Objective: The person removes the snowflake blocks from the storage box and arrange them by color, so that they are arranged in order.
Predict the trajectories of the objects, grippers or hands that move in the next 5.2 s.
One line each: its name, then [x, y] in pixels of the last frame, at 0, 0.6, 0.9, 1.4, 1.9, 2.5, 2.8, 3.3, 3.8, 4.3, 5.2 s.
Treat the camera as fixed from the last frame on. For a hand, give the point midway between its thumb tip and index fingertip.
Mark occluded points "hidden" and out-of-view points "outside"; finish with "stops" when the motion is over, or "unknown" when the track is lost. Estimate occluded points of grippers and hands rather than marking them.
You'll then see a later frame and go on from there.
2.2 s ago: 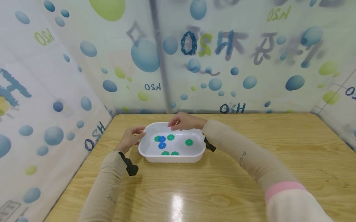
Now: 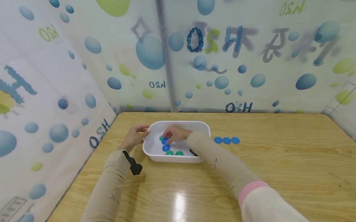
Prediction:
blue snowflake block: [165, 141] [165, 142] [166, 141] [166, 140] [166, 133] [179, 128] [198, 123] [220, 126] [237, 132] [246, 137] [244, 139]
right hand: [160, 140] [161, 141] [162, 141] [162, 139] [162, 132] [176, 126] [194, 120] [218, 123] [234, 129] [242, 134] [241, 137]

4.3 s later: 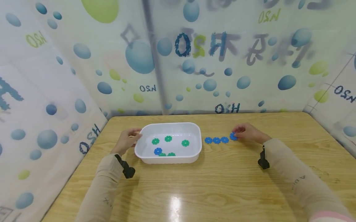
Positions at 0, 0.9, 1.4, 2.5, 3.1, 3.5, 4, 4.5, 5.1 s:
right hand: [231, 134] [230, 136] [230, 135] [211, 130] [187, 129] [171, 130] [156, 127] [152, 132] [153, 145]

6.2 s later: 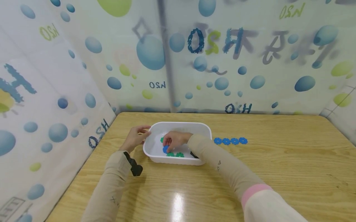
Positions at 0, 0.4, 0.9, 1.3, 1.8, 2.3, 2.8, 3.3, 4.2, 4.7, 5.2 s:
blue snowflake block: [166, 149] [167, 147] [169, 143] [166, 135] [181, 127] [209, 130] [234, 132] [249, 135] [255, 140] stops
right hand: [162, 149] [163, 146] [163, 141] [162, 133] [177, 125] [205, 127] [230, 129] [245, 132] [250, 136] stops

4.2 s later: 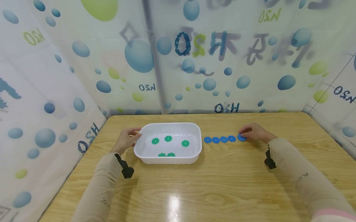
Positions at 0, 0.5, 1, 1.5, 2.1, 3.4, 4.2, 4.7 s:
right hand: [238, 134] [237, 135] [237, 136] [234, 128] [211, 131] [175, 136] [176, 141] [176, 144]

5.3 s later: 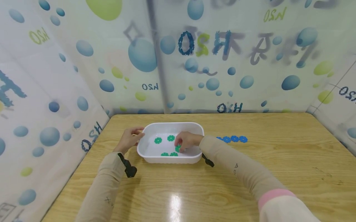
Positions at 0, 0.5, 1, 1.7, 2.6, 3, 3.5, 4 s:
green snowflake block: [179, 149] [179, 148] [181, 142] [203, 131] [214, 146] [213, 148] stops
right hand: [175, 150] [176, 149] [178, 142] [200, 130] [211, 143] [210, 145] stops

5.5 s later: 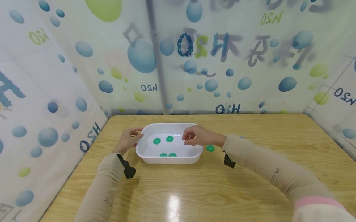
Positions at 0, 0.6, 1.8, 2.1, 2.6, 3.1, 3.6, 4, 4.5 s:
green snowflake block: [172, 155] [172, 155] [173, 154] [173, 154] [175, 152] [177, 147] [193, 141] [209, 139] [219, 146]
right hand: [181, 142] [168, 150] [169, 156] [170, 154] [172, 150] [173, 144] [190, 138] [205, 137] [216, 143]

